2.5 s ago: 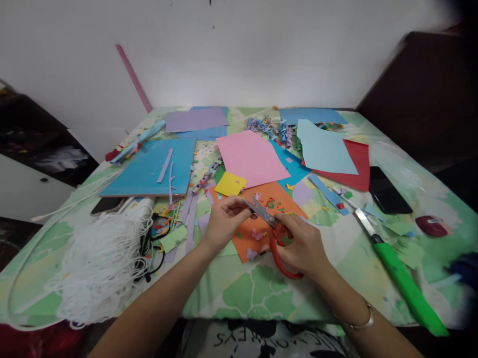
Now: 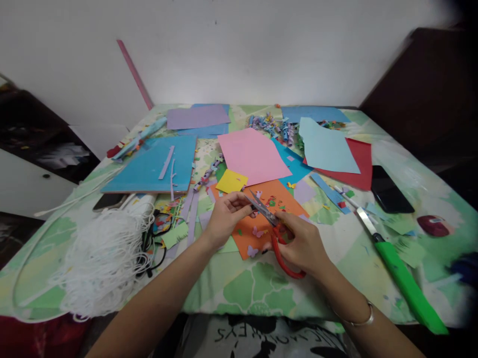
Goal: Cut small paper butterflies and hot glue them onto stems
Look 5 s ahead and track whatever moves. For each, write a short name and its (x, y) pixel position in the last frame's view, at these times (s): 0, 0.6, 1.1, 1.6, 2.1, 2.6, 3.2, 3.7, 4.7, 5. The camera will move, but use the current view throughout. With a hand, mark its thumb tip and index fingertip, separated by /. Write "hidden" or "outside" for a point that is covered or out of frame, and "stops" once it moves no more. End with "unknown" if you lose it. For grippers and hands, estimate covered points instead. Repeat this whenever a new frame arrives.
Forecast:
left hand: (258, 207)/(254, 202) (258, 208)/(256, 204) (257, 207)/(255, 203) (255, 206)/(252, 200) (251, 204)/(247, 196) (253, 207)/(247, 195) (251, 206)/(245, 194) (249, 204)/(243, 192) (252, 205)/(249, 196) (252, 201)/(251, 202)
right hand: (271, 237)/(272, 217) (270, 237)/(272, 217) (270, 238)/(272, 218) (268, 238)/(272, 219) (268, 238)/(272, 220) (264, 242)/(272, 221) (268, 239)/(272, 220) (269, 237)/(272, 219) (265, 247)/(268, 225) (264, 251)/(269, 227)

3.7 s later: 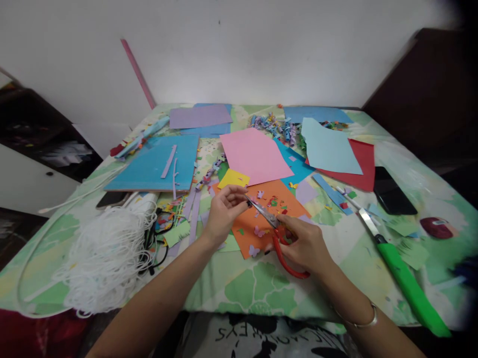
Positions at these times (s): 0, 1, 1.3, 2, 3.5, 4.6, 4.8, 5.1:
left hand: (252, 203)/(246, 192) (254, 205)/(251, 195) (255, 201)/(253, 202) (253, 204)/(248, 203) stops
right hand: (271, 237)/(274, 219) (267, 247)/(270, 225) (266, 250)/(271, 227) (265, 254)/(268, 232) (264, 251)/(268, 230) stops

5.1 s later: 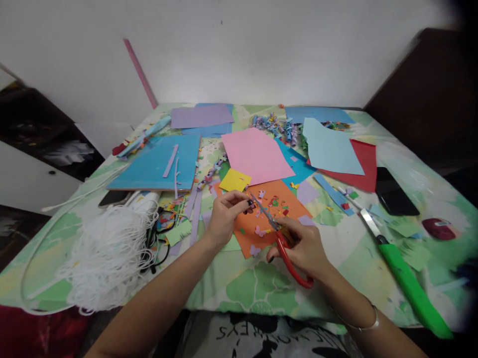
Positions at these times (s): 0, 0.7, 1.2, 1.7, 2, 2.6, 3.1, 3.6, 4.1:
scissors with red and yellow handles: (279, 233) (280, 232) (284, 229) (329, 230) (339, 236) stops
small pink paper butterfly cutout: (252, 201) (249, 199) (248, 199) (255, 203) (261, 215) (275, 250) (274, 254) (274, 252) (269, 255)
left hand: (252, 203)/(251, 201) (249, 200)/(248, 199) (249, 198)/(247, 198) (257, 203)/(256, 202) (266, 217)/(261, 211) (274, 257)/(275, 251) (273, 263)/(278, 256) (275, 263)/(273, 258) (268, 260)/(266, 260)
right hand: (265, 247)/(271, 228) (266, 246)/(272, 228) (274, 237)/(278, 220) (329, 239)/(330, 222) (338, 249)/(334, 236) (278, 257)/(279, 258) (277, 260)/(277, 259) (276, 257)/(276, 260) (276, 259)/(275, 263)

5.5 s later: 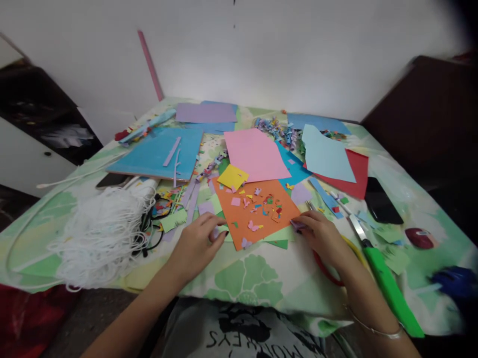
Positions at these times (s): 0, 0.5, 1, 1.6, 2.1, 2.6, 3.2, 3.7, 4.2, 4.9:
small folded lilac paper piece: (297, 225) (276, 204) (280, 200) (281, 198) (280, 198) (277, 201) (281, 196) stops
small pink paper square: (236, 202) (236, 202) (236, 202) (239, 202) (239, 201) (237, 200) (260, 208) (265, 205) stops
left hand: (223, 231)/(228, 226) (262, 206)/(262, 197) (231, 196)/(234, 193) (233, 200)/(238, 200) (235, 201)/(242, 198) (234, 201)/(237, 200) (262, 209)/(254, 204) (266, 213)/(261, 201) (262, 207)/(260, 205) (263, 208)/(258, 208)
right hand: (303, 226)/(290, 222) (274, 207)/(273, 202) (285, 197)/(279, 194) (283, 199)/(277, 193) (282, 198)/(276, 194) (277, 202)/(270, 197) (264, 211)/(259, 211) (269, 206)/(268, 206) (266, 209)/(268, 205) (267, 208)/(270, 209)

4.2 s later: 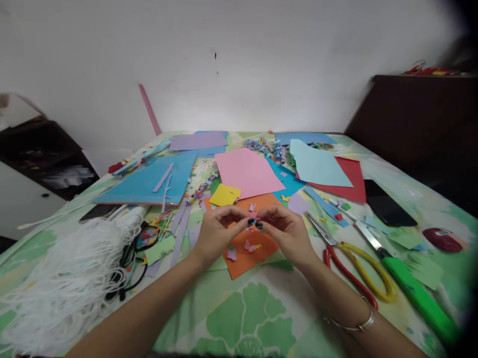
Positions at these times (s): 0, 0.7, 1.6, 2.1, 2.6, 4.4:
scissors with red and yellow handles: (337, 251) (337, 251) (337, 251) (337, 251) (337, 251) (351, 225)
small pink paper square: (254, 220) (255, 221) (254, 223) (253, 226) (247, 223) (246, 213)
left hand: (253, 220)/(251, 219) (255, 222)/(250, 223) (254, 224)/(250, 219) (249, 229)/(251, 221) (243, 223)/(246, 214) (247, 216)/(245, 208)
right hand: (257, 223)/(259, 218) (259, 222)/(262, 222) (257, 223)/(261, 223) (259, 229)/(259, 225) (266, 222)/(266, 219) (341, 243)/(333, 212)

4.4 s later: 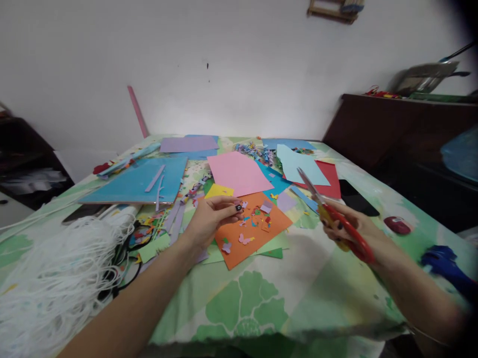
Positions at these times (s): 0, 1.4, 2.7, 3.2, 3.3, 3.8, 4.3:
scissors with red and yellow handles: (329, 213) (264, 226) (270, 221) (266, 225) stops
right hand: (321, 228)/(315, 204) (262, 236)/(258, 217) (261, 232)/(263, 213) (265, 236)/(260, 216) stops

